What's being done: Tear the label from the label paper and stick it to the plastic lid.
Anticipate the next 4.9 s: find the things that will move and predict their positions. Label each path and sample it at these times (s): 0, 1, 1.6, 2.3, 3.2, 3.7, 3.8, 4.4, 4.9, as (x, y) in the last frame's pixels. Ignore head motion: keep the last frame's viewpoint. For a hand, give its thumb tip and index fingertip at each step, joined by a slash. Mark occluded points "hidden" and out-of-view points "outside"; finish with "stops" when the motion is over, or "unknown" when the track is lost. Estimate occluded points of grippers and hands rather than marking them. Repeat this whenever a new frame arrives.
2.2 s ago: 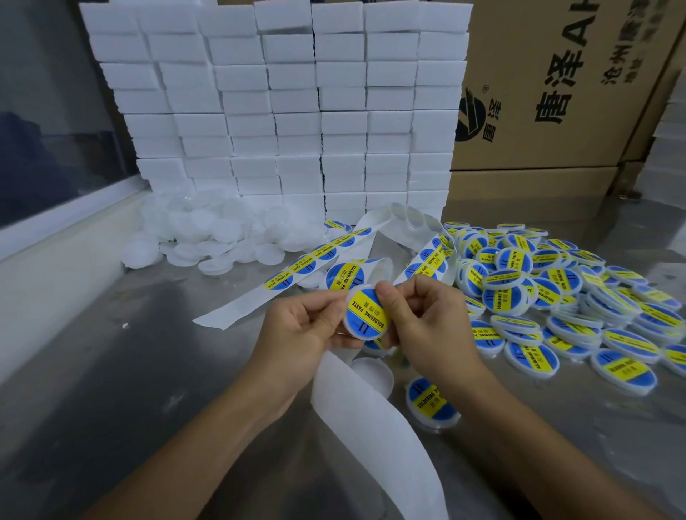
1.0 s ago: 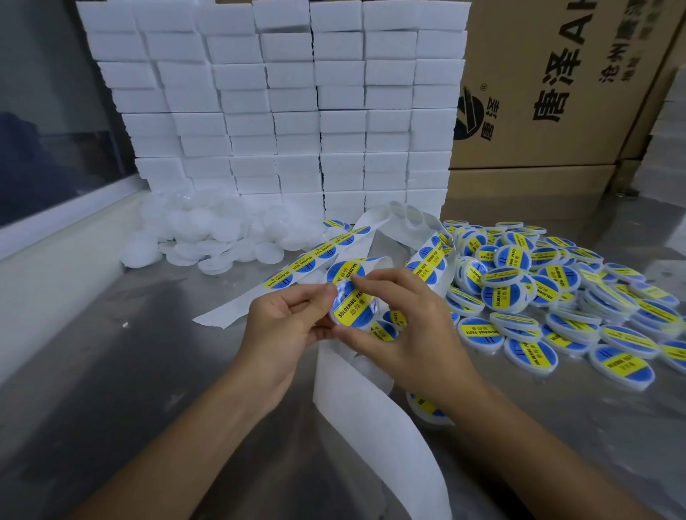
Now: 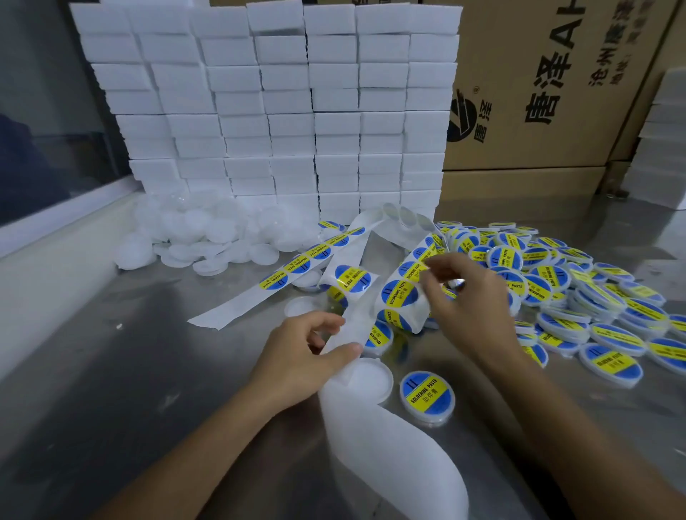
long label backing paper strip: (352, 327) (343, 327) (338, 335) (335, 337) (343, 316) (379, 336) stops
round blue and yellow label: (353, 279) (346, 287) (339, 297) (338, 295) (372, 284) (388, 262) (386, 261) (390, 256) (400, 259)
left hand: (360, 347)/(347, 323) (335, 310)/(343, 304) (342, 309)/(347, 322) (334, 307)/(344, 319) (327, 311)/(334, 323) (291, 276)/(286, 304) (270, 265)/(270, 286) (254, 272)/(257, 272) (271, 253)/(275, 257)
right hand: (426, 273)/(423, 265) (355, 313)/(351, 301) (350, 310)/(355, 316) (342, 316)/(347, 311) (390, 285)/(389, 298) (408, 266)/(405, 261) (403, 270)/(404, 259) (404, 269)/(403, 262) (410, 266)/(413, 249)

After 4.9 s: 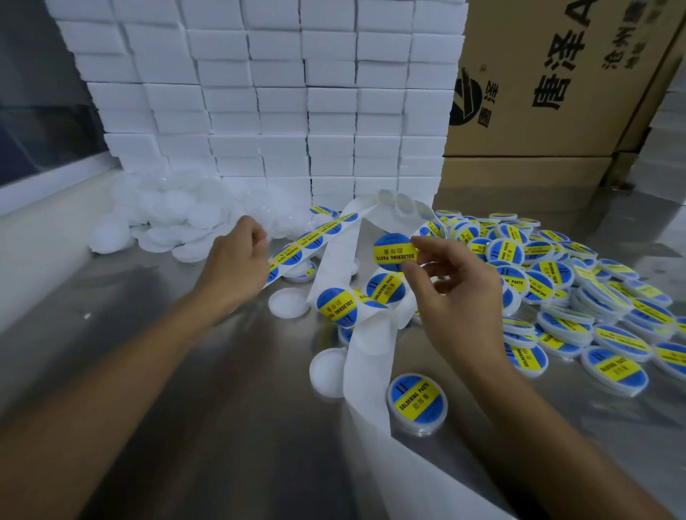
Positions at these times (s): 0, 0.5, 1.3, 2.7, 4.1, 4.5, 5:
round blue and yellow label: (394, 252) (371, 220) (391, 237) (334, 287) (338, 287) (338, 277) (344, 286)
round translucent plastic lid: hidden (311, 273) (322, 279) (331, 288) (336, 287) (337, 277) (342, 286)
left hand: (255, 240)/(259, 245) (281, 269)/(296, 273) (304, 296)/(301, 282) (313, 303)/(312, 290) (324, 314)/(317, 296) (321, 292)/(339, 269) (319, 302)/(340, 278)
right hand: (405, 260)/(409, 241) (357, 275)/(382, 238) (403, 252)/(402, 245) (357, 287)/(355, 278) (351, 282)/(374, 254) (327, 308)/(349, 250) (353, 288)/(346, 253)

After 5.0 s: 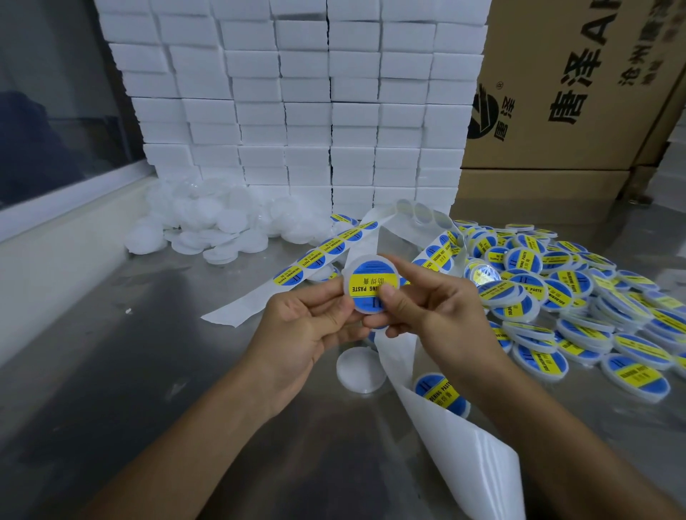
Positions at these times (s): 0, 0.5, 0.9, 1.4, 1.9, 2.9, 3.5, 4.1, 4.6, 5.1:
long label backing paper strip: (397, 354) (397, 354) (397, 354) (397, 354) (397, 354) (397, 354) (397, 354) (397, 354) (418, 346) (400, 338)
round blue and yellow label: (374, 285) (375, 280) (380, 296) (379, 290) (360, 315) (375, 295) (371, 288) (418, 267) (488, 290) (496, 294)
round translucent plastic lid: (372, 285) (372, 280) (380, 296) (377, 290) (360, 312) (375, 295) (371, 288) (418, 267) (488, 290) (496, 295)
round blue and yellow label: hidden hidden hidden hidden hidden hidden hidden (386, 316) (380, 314) (371, 303)
left hand: (351, 300)/(370, 278) (352, 296)/(369, 275) (348, 300)/(368, 286) (353, 296)/(370, 282) (348, 293)/(368, 291) (354, 298)/(357, 288) (352, 298)/(350, 282) (382, 316)/(370, 298) (392, 347)/(399, 314) (389, 349)/(390, 303)
right hand: (382, 288)/(376, 256) (370, 294)/(384, 256) (370, 294)/(394, 282) (369, 296)/(381, 262) (362, 300)/(383, 314) (391, 280)/(387, 273) (396, 282)/(388, 277) (405, 286)/(413, 263) (501, 277)/(512, 278) (395, 327)/(381, 278)

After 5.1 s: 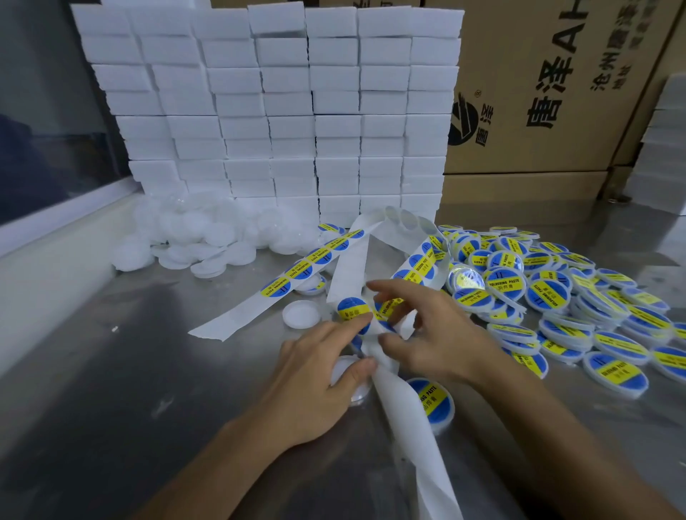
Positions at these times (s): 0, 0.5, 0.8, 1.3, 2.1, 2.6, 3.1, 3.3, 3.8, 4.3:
long label backing paper strip: (377, 346) (376, 330) (358, 335) (333, 344) (338, 338) (332, 324) (378, 361) stops
round blue and yellow label: (355, 312) (344, 303) (357, 302) (339, 317) (341, 301) (372, 284) (389, 256) (385, 260) stops
left hand: (372, 357)/(373, 311) (387, 352)/(370, 307) (370, 333)/(352, 290) (322, 297)/(332, 298) (341, 317)/(333, 286) (326, 321)/(324, 294) (231, 276)/(235, 278) (218, 288)/(208, 266) (212, 276)/(212, 273) (214, 266)/(218, 264)
right hand: (380, 334)/(364, 286) (371, 296)/(361, 292) (380, 311)/(349, 293) (334, 338)/(336, 304) (349, 310)/(354, 305) (388, 283)/(387, 286) (407, 264)/(409, 250) (399, 270)/(406, 246) (397, 271)/(400, 268) (394, 276)/(400, 273)

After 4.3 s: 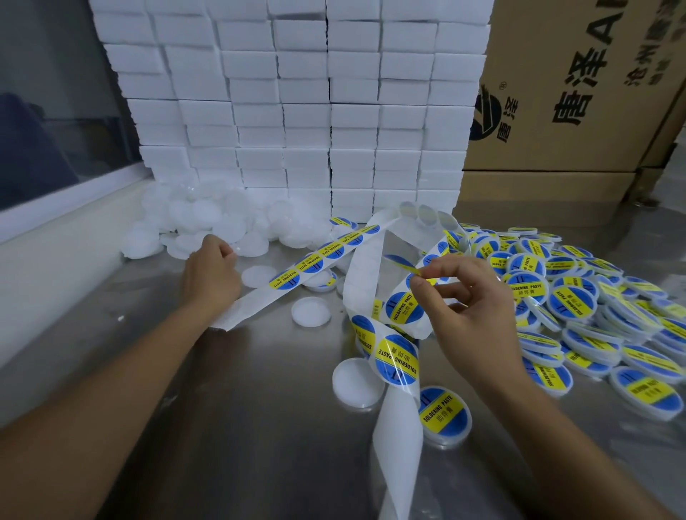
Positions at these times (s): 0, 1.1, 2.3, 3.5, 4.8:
round blue and yellow label: (402, 264) (377, 255) (355, 298) (362, 305) (374, 297)
round translucent plastic lid: hidden (348, 294) (354, 299) (360, 305) (372, 297)
left hand: (223, 258)/(227, 256) (330, 307)/(324, 290) (333, 309)/(328, 300) (346, 317)/(338, 306) (357, 315)/(375, 287)
right hand: (412, 278)/(420, 275) (375, 306)/(390, 274) (376, 298)/(375, 297) (377, 300)/(377, 306) (360, 312)/(376, 278)

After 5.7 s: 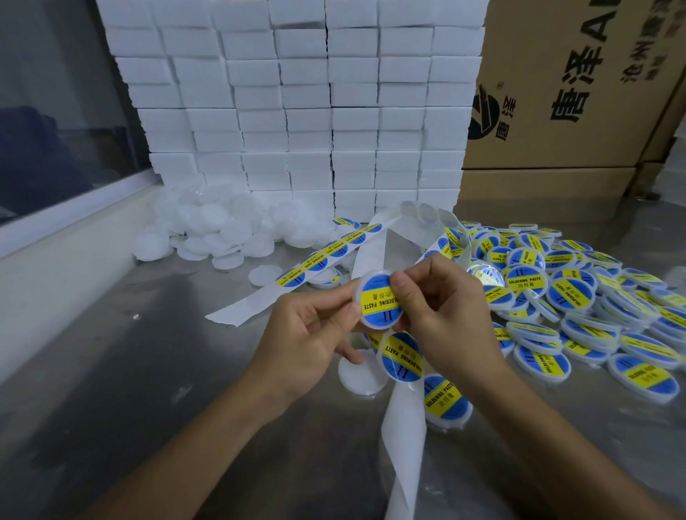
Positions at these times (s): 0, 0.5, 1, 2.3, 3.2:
round blue and yellow label: (379, 300) (377, 316) (362, 305) (471, 257) hidden
round translucent plastic lid: (378, 300) (377, 316) (362, 305) (471, 257) (486, 276)
left hand: (360, 306)/(379, 279) (346, 300)/(369, 282) (341, 284)/(358, 293) (349, 319)/(359, 325) (339, 330)/(347, 337)
right hand: (394, 276)/(401, 291) (379, 282)/(393, 305) (354, 314)/(368, 283) (460, 263)/(469, 256) (481, 272)/(483, 266)

